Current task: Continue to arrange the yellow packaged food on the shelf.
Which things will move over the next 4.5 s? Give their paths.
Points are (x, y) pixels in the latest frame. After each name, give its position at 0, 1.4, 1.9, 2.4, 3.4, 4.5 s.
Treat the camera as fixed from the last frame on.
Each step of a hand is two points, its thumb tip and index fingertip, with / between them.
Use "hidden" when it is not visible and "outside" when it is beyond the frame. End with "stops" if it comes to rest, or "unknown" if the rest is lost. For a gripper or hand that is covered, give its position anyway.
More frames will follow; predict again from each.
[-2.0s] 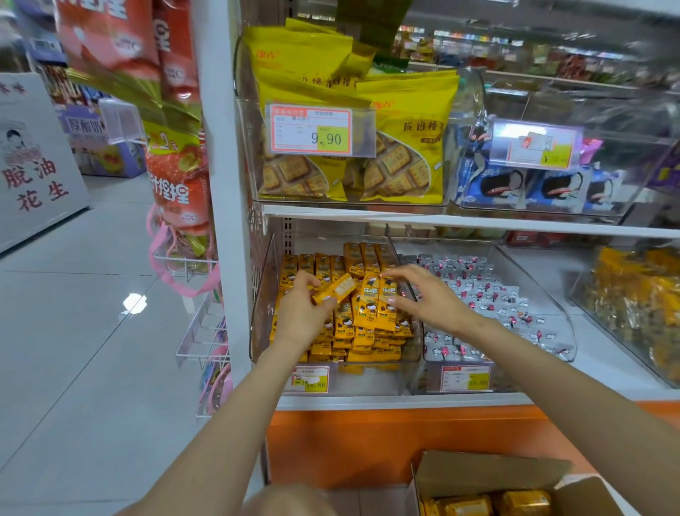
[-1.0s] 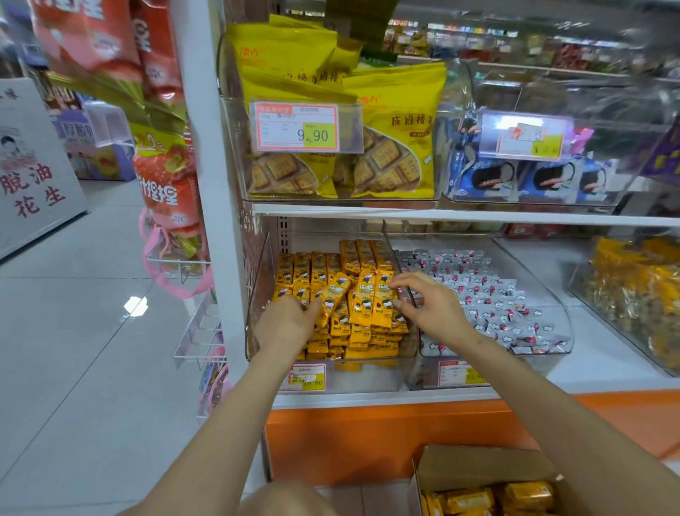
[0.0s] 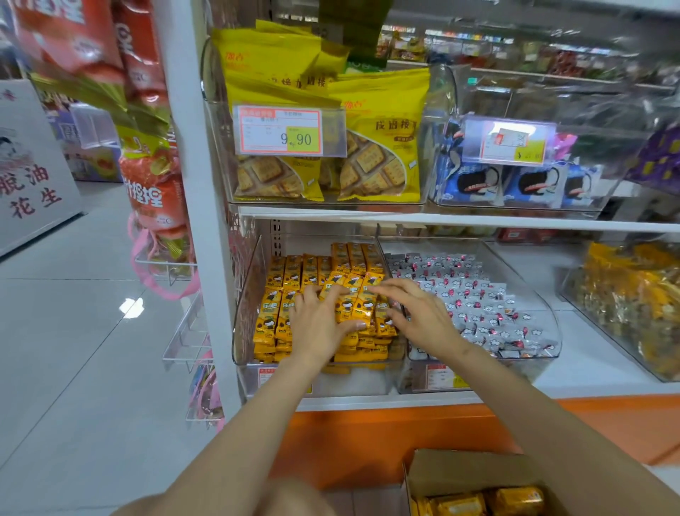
yellow snack packet: (384, 310) (384, 310) (364, 304) (336, 285) (371, 261) (374, 261)
left hand: (365, 319)/(346, 285) (323, 278)/(300, 255) (325, 303)/(312, 285) (298, 323)/(294, 312) (296, 286)/(291, 252) (307, 276)/(298, 248)
right hand: (386, 310)/(365, 285) (383, 308)/(361, 291) (361, 334)/(356, 296) (360, 307)/(348, 286) (365, 282)/(362, 258) (378, 273)/(373, 248)

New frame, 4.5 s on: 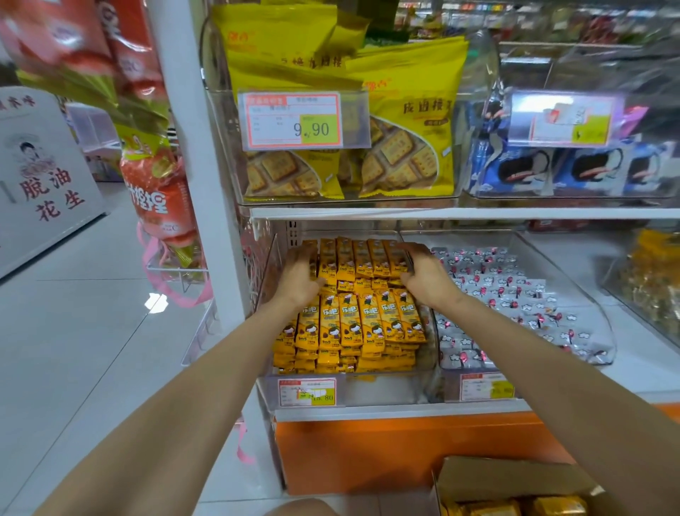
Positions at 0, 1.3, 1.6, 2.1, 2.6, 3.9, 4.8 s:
yellow snack packet: hidden hidden hidden hidden hidden (462, 444) (349, 297)
yellow snack packet: hidden (558, 512) (558, 512) (558, 512) outside (611, 410) (386, 270)
yellow snack packet: hidden hidden hidden hidden hidden (621, 459) (376, 301)
yellow snack packet: hidden hidden hidden hidden hidden (572, 442) (384, 306)
left hand: (326, 277)/(315, 247) outside/(520, 515) outside outside outside (420, 435)/(405, 430) (366, 308)/(330, 265)
right hand: (402, 272)/(396, 245) outside outside/(577, 505) outside/(565, 496) outside (603, 460)/(588, 393) (395, 306)/(388, 268)

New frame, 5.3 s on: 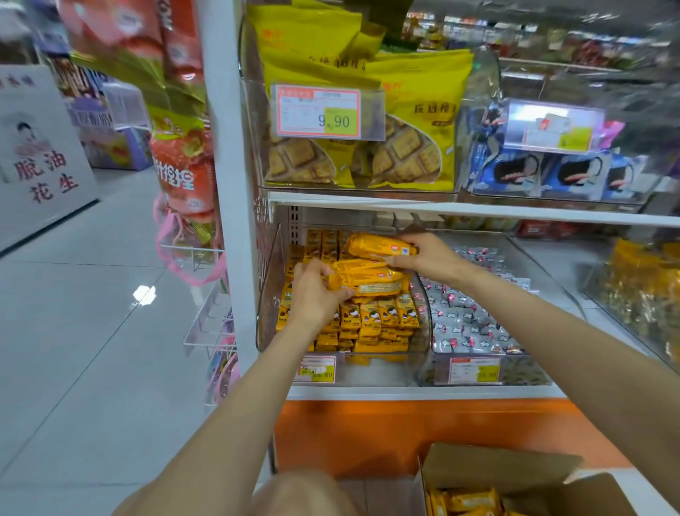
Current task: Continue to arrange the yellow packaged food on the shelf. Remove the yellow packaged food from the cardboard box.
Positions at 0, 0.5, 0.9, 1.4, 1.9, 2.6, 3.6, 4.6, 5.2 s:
yellow snack packet: (345, 272) (334, 259) (317, 269) (320, 276) (320, 276) hidden (292, 283) (308, 239) (294, 253)
yellow snack packet: (380, 247) (414, 251) (410, 269) (388, 278) (383, 285) (348, 274) (322, 289) stops
yellow snack packet: (367, 273) (351, 280) stops
left hand: (352, 288)/(333, 277) (324, 275)/(313, 266) (318, 284)/(295, 271) (325, 303)/(297, 280) (377, 300)/(366, 274) (344, 292)/(332, 278) (298, 286)/(275, 289) (311, 307)/(305, 295) (314, 296)/(311, 286)
right hand: (386, 260)/(383, 247) (419, 259)/(420, 243) (416, 273)/(412, 253) (409, 285)/(400, 261) (393, 265)/(391, 272) (373, 271)/(370, 245) (331, 265)/(321, 248) (320, 242)/(307, 224) (297, 248)/(282, 240)

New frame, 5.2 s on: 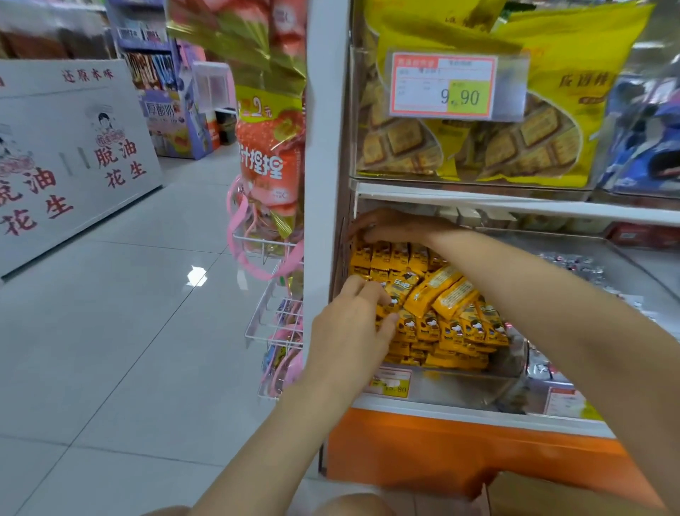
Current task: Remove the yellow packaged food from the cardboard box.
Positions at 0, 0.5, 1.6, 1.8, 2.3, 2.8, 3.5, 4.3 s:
yellow snack packet: (430, 289) (430, 289) (459, 288) (464, 277) (431, 294) stops
yellow snack packet: (456, 297) (456, 297) (456, 297) (456, 297) (486, 305) (497, 321) (481, 317) (490, 302)
left hand: (397, 303)/(392, 291) (398, 302)/(388, 278) (440, 300)/(414, 281) (450, 290)/(428, 274) (424, 316)/(423, 298) (431, 322)/(394, 279) (426, 320)/(420, 276) (434, 320)/(426, 281)
right hand: (366, 245)/(348, 235) (420, 271)/(399, 245) (477, 303)/(451, 272) (476, 295)/(458, 264) (489, 304)/(462, 284) (497, 314)/(484, 302) (483, 312)/(460, 293) (480, 321)/(476, 276)

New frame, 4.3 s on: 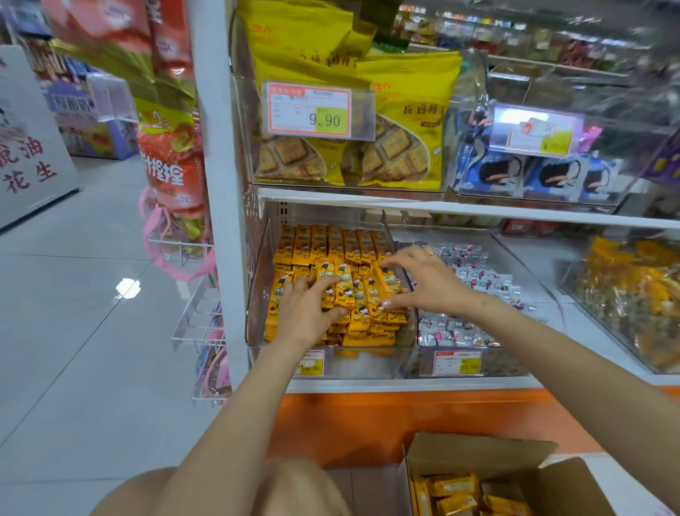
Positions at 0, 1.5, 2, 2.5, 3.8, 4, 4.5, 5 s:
yellow snack packet: (385, 286) (368, 286) (379, 288) stops
left hand: (344, 305)/(338, 273) (346, 297)/(331, 277) (366, 318)/(350, 273) (362, 311)/(352, 272) (489, 485)/(486, 454) (490, 512)/(483, 488) (451, 515)/(441, 469) (450, 514)/(439, 474)
right hand: (380, 303)/(379, 266) (379, 277)/(351, 277) (388, 309)/(381, 249) (387, 316)/(386, 257) (517, 491)/(503, 451) outside/(511, 494) outside/(511, 499) outside/(506, 494)

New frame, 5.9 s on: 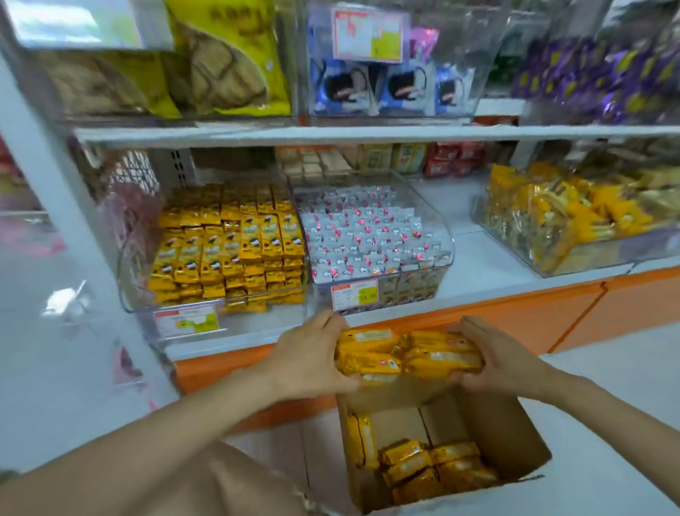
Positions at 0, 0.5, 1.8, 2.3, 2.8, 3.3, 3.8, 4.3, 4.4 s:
yellow snack packet: (368, 340) (180, 235) (180, 239) (170, 239) (184, 248) hidden hidden hidden hidden
yellow snack packet: (371, 365) (198, 245) (208, 245) (200, 245) (221, 239) (219, 236) (198, 231) (185, 228) (195, 226)
bunch of yellow snack packets: (441, 354) (288, 214) (238, 174) stops
left hand: (367, 374)/(353, 326) (212, 248)/(159, 253) (176, 252)/(168, 233) (172, 253)/(154, 237) (173, 246)/(171, 245) (241, 276)/(224, 233) (217, 244)/(197, 230) (160, 227)/(181, 239) (174, 236)/(155, 241)
right hand: (449, 379)/(436, 331) (303, 235)/(308, 205) (227, 243)/(205, 230) (211, 246)/(190, 234) (236, 217)/(204, 217) (276, 220)/(256, 214) (264, 233)/(241, 208) (201, 242)/(185, 218) (216, 235)/(198, 213)

